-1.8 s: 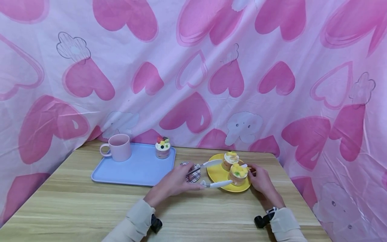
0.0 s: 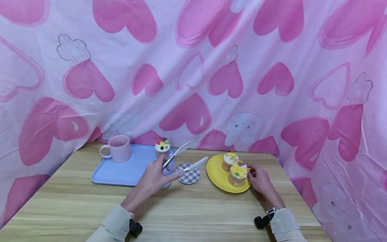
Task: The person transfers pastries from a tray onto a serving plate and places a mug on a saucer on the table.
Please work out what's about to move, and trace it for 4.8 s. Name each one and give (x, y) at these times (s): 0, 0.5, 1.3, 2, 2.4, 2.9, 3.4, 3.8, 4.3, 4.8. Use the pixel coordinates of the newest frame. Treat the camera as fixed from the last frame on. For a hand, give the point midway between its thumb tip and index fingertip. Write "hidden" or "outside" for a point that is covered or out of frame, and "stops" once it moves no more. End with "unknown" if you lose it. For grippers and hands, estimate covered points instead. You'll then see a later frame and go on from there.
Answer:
white-tipped serving tongs: (170, 168) (165, 166) (157, 163) (150, 161) (147, 161) (145, 161) (145, 163) (146, 165) stops
left hand: (176, 170) (171, 164) (163, 162) (155, 160) (152, 159) (149, 159) (149, 161) (149, 165) stops

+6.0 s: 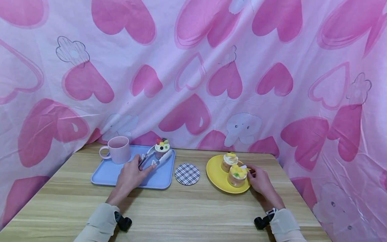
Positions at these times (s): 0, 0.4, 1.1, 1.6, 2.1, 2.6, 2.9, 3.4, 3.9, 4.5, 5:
white-tipped serving tongs: (145, 166) (145, 165) (151, 166) (155, 167) (160, 169) (166, 170) (169, 171) (174, 172) (178, 173) (184, 174) (188, 175)
small cake with strawberry and blueberry topping: (162, 149) (163, 148) (170, 148) (176, 151) (182, 153) (188, 155) (192, 157) (197, 158) (201, 159) (207, 162) (212, 163)
left hand: (148, 166) (149, 165) (154, 166) (160, 168) (165, 170) (172, 172) (175, 172) (180, 174) (185, 173) (191, 173) (197, 175)

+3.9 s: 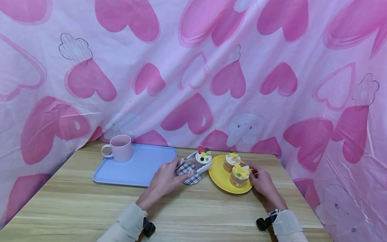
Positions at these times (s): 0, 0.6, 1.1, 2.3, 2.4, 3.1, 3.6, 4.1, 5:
white-tipped serving tongs: (180, 172) (186, 174) (191, 174) (195, 177) (195, 177) (193, 178) (189, 176) (185, 174) (168, 173)
small cake with strawberry and blueberry topping: (203, 159) (210, 161) (215, 163) (221, 167) stops
left hand: (187, 173) (194, 173) (199, 174) (202, 180) (201, 180) (199, 180) (196, 176) (191, 174) (175, 170)

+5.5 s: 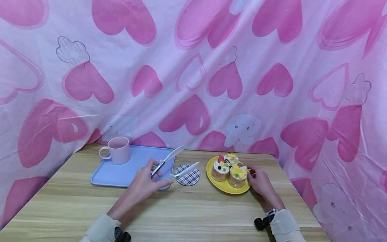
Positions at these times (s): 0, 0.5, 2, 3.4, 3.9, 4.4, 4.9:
white-tipped serving tongs: (159, 177) (149, 179) (134, 184) stops
left hand: (166, 175) (155, 179) (135, 186) (122, 164) (107, 151) (104, 146) (103, 149)
right hand: (248, 171) (248, 171) (249, 172) (252, 149) (231, 148) (205, 160) (196, 172)

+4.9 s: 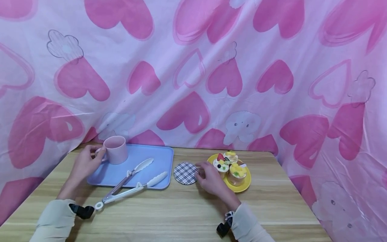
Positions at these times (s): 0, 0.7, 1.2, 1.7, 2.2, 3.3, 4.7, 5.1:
pink mug: (115, 150) (115, 150) (116, 150) (119, 147) (128, 144) (156, 153) (181, 159) (184, 160)
left hand: (99, 148) (100, 152) (101, 152) (106, 149) (114, 145) (144, 152) (170, 158) (174, 158)

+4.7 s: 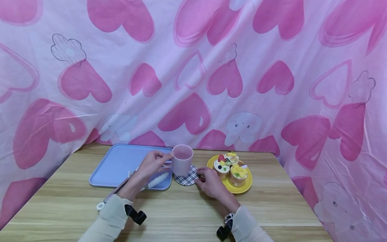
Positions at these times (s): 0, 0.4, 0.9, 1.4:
pink mug: (182, 160) (185, 161) (187, 163) (188, 165)
left hand: (171, 158) (175, 159) (178, 161) (178, 162)

